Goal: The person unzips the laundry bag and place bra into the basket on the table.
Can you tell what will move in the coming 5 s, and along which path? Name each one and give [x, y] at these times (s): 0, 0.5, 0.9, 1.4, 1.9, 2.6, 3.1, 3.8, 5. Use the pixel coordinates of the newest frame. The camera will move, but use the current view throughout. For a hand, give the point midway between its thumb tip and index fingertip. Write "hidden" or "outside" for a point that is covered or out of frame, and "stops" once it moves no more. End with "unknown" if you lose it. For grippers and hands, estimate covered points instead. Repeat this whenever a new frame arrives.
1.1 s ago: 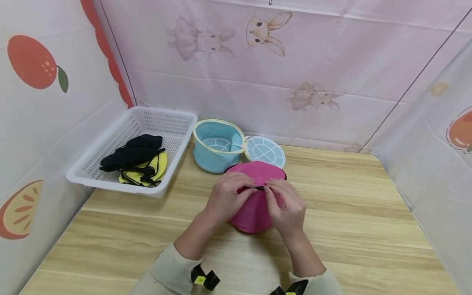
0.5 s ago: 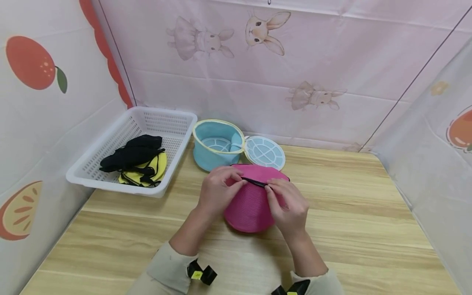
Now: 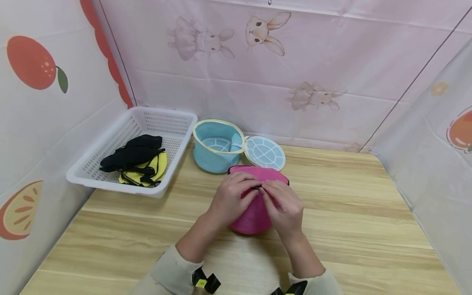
left hand: [257, 187] [254, 186] [247, 181] [242, 178] [258, 189] [244, 178] [257, 190] [243, 178] [248, 184]
right hand: [259, 187] [265, 185] [271, 182] [270, 184] [263, 186] [269, 183] [260, 188] [269, 185] [266, 185]

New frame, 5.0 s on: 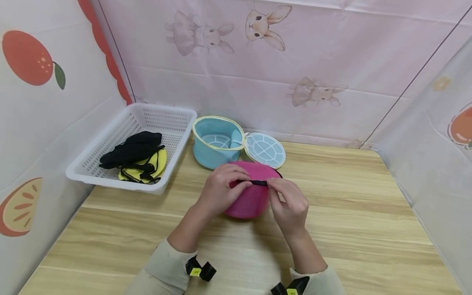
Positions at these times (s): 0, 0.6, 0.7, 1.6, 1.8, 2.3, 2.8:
pink mesh laundry bag: [251, 192] [255, 190] [255, 190] [260, 199] stops
black bra: hidden hidden hidden [259, 184] [262, 185] [267, 188] [270, 180]
left hand: [248, 181] [256, 191] [256, 189] [256, 196] [260, 195] [267, 193] [263, 183]
right hand: [267, 182] [270, 183] [270, 182] [289, 176] [284, 178] [288, 180] [288, 179]

